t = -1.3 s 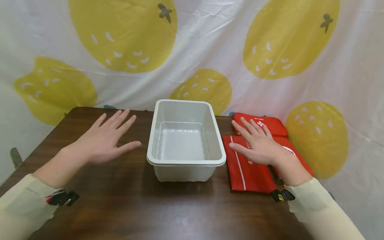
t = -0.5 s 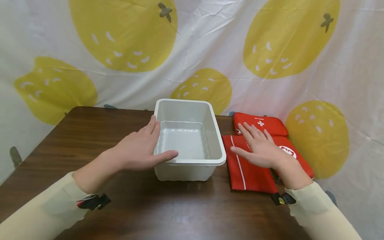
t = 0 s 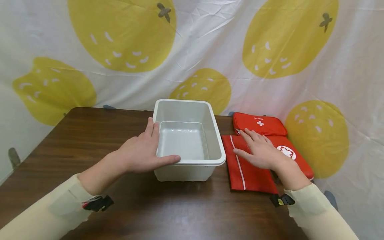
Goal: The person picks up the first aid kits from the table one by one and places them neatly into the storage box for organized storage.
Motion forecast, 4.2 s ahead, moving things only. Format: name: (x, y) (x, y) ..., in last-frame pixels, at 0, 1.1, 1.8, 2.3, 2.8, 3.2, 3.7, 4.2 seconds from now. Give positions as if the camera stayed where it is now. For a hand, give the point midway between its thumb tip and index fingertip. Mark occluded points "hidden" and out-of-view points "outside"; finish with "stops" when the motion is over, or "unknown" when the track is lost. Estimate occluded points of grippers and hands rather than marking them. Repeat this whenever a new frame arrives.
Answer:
flat red pouch with white zipper: (248, 163) (242, 166) (240, 170) (241, 172) (241, 172) (238, 172) (239, 172) (241, 164)
right hand: (236, 140) (236, 159) (234, 163) (244, 153) (250, 151) (244, 145) (240, 147) (244, 139)

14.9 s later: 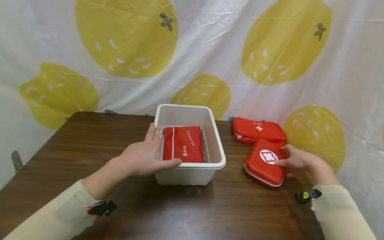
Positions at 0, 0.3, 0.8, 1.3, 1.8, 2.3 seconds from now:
red hard first aid case with round white emblem: (266, 161) (258, 162) (252, 161) (245, 161) (243, 161) hidden
right hand: (276, 154) (268, 153) (258, 152) (251, 151) (249, 148) unknown

